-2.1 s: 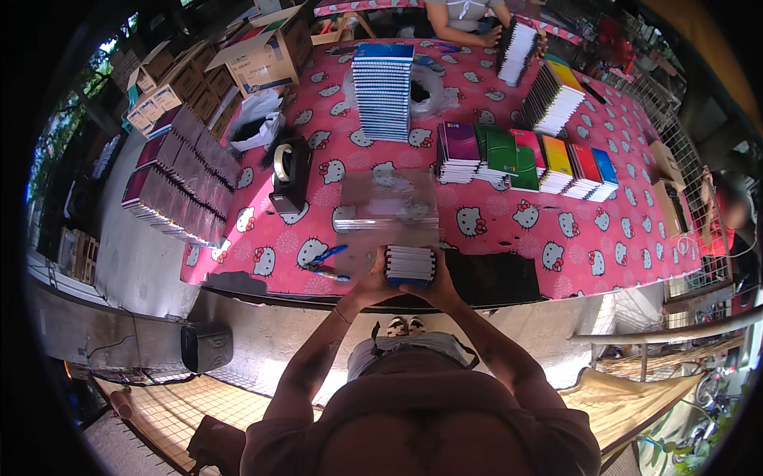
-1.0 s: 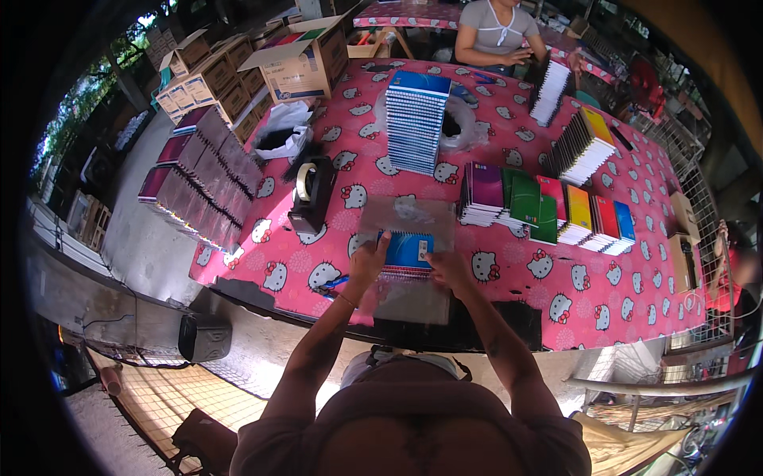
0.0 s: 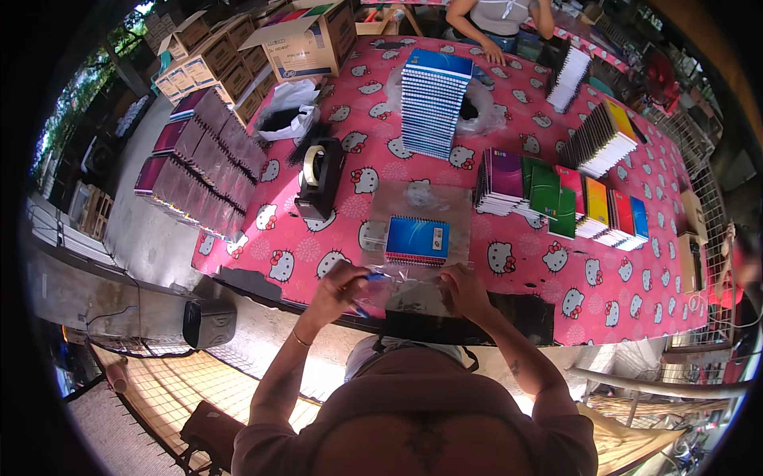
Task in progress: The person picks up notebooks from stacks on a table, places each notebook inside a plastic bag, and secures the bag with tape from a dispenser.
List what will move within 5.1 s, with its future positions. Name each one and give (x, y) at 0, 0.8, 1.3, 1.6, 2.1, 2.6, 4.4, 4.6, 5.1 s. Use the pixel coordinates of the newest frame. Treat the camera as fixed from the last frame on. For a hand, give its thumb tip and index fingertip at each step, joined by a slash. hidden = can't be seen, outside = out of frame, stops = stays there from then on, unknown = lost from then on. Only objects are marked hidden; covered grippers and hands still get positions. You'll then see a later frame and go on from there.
clear plastic wrapper: (411, 264) (411, 237) (412, 229) (416, 230) (416, 232) (411, 243) (411, 236) (413, 239) (418, 239)
left hand: (366, 285)/(369, 276) (359, 244)/(359, 234) (408, 199)/(408, 196) (412, 196)/(412, 193) (405, 217)/(409, 207) (412, 244)/(416, 239) (414, 251)/(400, 251) (410, 253)/(395, 248) (389, 243)/(388, 231)
right hand: (444, 279)/(443, 274) (400, 280)/(406, 257) (392, 275)/(398, 250) (398, 273)/(401, 251) (396, 268)/(399, 247) (399, 273)/(407, 245) (423, 270)/(424, 255) (420, 266)/(425, 247) (449, 188)/(439, 209)

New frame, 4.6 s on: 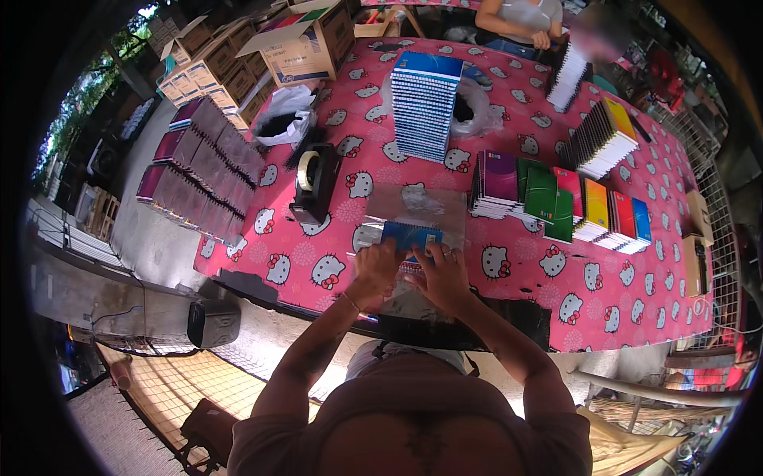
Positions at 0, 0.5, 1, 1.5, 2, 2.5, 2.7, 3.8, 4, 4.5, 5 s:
left hand: (406, 257)/(391, 252) (384, 247)/(383, 234) (295, 199)/(298, 198) (358, 233)/(363, 225) (396, 229)/(404, 225) (403, 216)/(391, 184) (402, 234)/(407, 218) (300, 208)/(296, 206) (297, 203)/(298, 201) (366, 214)/(365, 211) (400, 208)/(401, 210)
right hand: (414, 270)/(419, 251) (444, 193)/(436, 213) (410, 250)/(409, 232) (396, 256)/(397, 234) (434, 261)/(439, 228) (424, 233)/(424, 214) (412, 228)/(411, 211) (416, 233)/(421, 216) (416, 232)/(421, 216) (421, 233)/(429, 214) (421, 226)/(432, 208)

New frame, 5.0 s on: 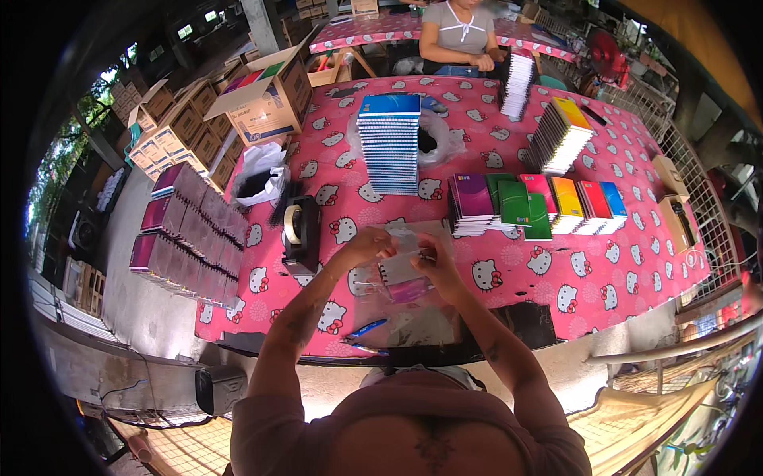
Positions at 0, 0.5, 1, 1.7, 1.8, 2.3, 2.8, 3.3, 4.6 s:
bundle of spiral notebooks: (403, 277) (409, 271) (415, 284) (399, 295) (397, 293) (414, 287) (419, 287) (417, 293) (415, 286)
clear plastic wrapper: (403, 275) (408, 269) (415, 284) (396, 295) (395, 293) (414, 287) stops
left hand: (393, 243)/(394, 245) (414, 278)/(397, 259) (345, 256)/(343, 246) (308, 259)/(307, 254) (360, 272)/(363, 262) (404, 273)/(412, 268) (422, 261)/(419, 230) (412, 299)/(421, 277) (304, 255)/(289, 248)
right hand: (416, 256)/(423, 238) (437, 281)/(414, 280) (439, 273)/(438, 250) (403, 297)/(406, 272) (399, 298)/(404, 275) (440, 307)/(442, 276) (433, 288)/(431, 264) (427, 300)/(424, 280) (424, 278)/(427, 265)

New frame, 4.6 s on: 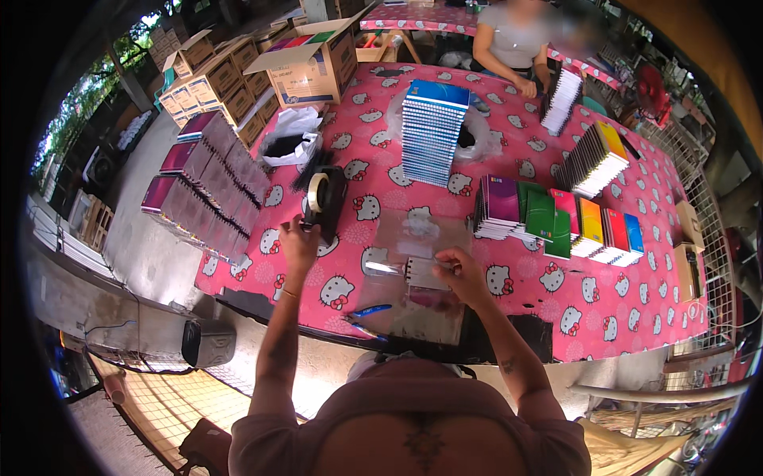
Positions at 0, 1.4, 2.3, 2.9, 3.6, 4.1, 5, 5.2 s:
bundle of spiral notebooks: (428, 277) (430, 278) (214, 272) (221, 276) stops
clear plastic wrapper: (428, 277) (430, 278) (214, 272) (221, 276) stops
red spiral notebook: (616, 230) (616, 230) (616, 230) (638, 234) (576, 317) (570, 318) hidden hidden
blue spiral notebook: (634, 233) (634, 233) (634, 233) (646, 238) (605, 298) hidden hidden hidden
green spiral notebook: (559, 236) (559, 236) (559, 236) (559, 236) (559, 236) (587, 272) (625, 308) (625, 308)
green spiral notebook: (540, 214) (540, 214) (540, 214) (540, 214) (540, 214) (572, 223) (630, 306) (630, 306)
yellow spiral notebook: (591, 221) (591, 221) (591, 221) (591, 221) (591, 221) (591, 221) (588, 289) (579, 279)
red spiral notebook: hidden hidden hidden hidden (617, 234) (617, 234) (590, 291) (584, 287)
left hand: (318, 227)/(304, 217) (411, 287)/(413, 256) (215, 267)/(199, 275) (615, 278)/(623, 259) (573, 288)/(568, 279) (542, 258)/(554, 235) (567, 316)/(581, 307) (557, 299)/(568, 289)
right hand: (436, 271)/(440, 258) (452, 266)/(456, 249) (460, 273)/(458, 261) (622, 265)/(634, 243) (584, 288)/(584, 278) (573, 301)/(571, 288) (587, 302)/(590, 297) (585, 297)/(590, 292)

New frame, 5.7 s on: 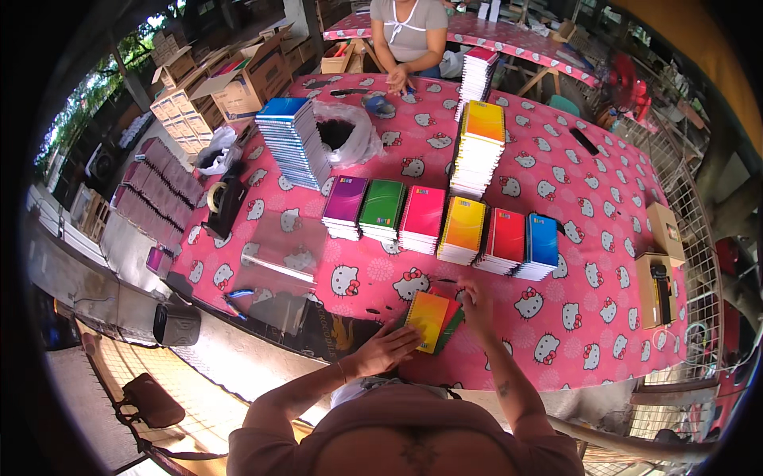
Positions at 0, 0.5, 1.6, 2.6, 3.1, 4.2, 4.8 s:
bundle of spiral notebooks: hidden hidden hidden (395, 319) (296, 303) (260, 287) (263, 287)
pink spiral notebook: (423, 212) (431, 230) (424, 317) hidden hidden hidden hidden
purple spiral notebook: (345, 199) (342, 197) (455, 305) hidden hidden hidden hidden
purple spiral notebook: hidden hidden (349, 196) (402, 317) (313, 304) hidden hidden
blue spiral notebook: (542, 239) (542, 239) (545, 241) (411, 285) (310, 271) hidden hidden
left hand: (406, 351)/(419, 339) (344, 221)/(346, 206) (367, 235)/(363, 209) (375, 317)/(382, 302) (244, 296)/(244, 286) (274, 310)/(264, 268) (265, 305)/(259, 258)
right hand: (461, 297)/(457, 285) (456, 245)/(456, 233) (544, 270)/(548, 254) (405, 305)/(407, 297) (314, 291)/(313, 290) (262, 310)/(291, 267) (271, 307)/(288, 273)

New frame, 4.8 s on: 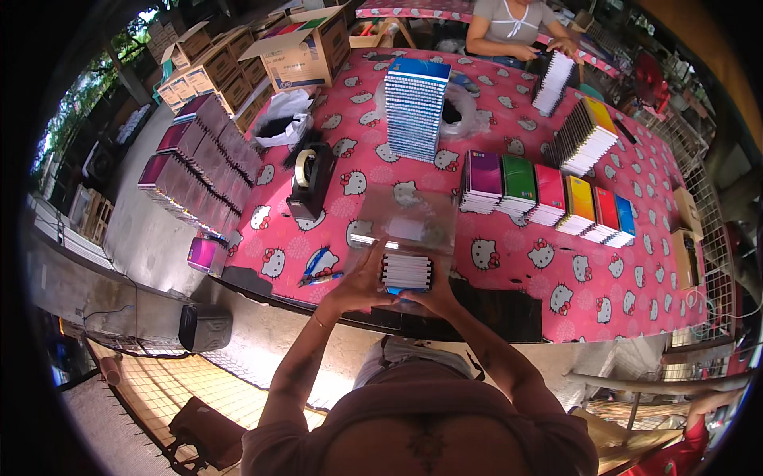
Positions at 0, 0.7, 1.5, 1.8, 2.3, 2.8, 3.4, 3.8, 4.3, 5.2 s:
bundle of spiral notebooks: (407, 273) (400, 241) stops
clear plastic wrapper: (405, 220) (405, 220) (397, 253) (391, 266) (392, 262) (391, 260) (386, 238) (393, 238) (402, 230) (393, 239)
blue pen: (316, 261) (316, 261) (316, 261) (304, 258) (330, 261) (331, 281) stops
multicolored pen: (321, 280) (321, 280) (321, 280) (315, 277) (341, 289) (339, 296) (336, 302) (336, 302) (336, 302) hidden
left hand: (402, 295)/(386, 240) (386, 230)/(373, 245) (360, 269)/(367, 270) (318, 279)/(319, 268) (337, 293)/(339, 281) (367, 321)/(379, 314) (351, 243)/(352, 232) (346, 241)/(349, 239) (401, 205)/(402, 198) (396, 252)/(402, 242)
right hand: (399, 296)/(414, 255) (422, 247)/(422, 248) (431, 283)/(435, 282) (416, 302)/(413, 293) (418, 293)/(417, 284) (418, 279)/(418, 277) (430, 251)/(431, 239) (382, 275)/(384, 251) stops

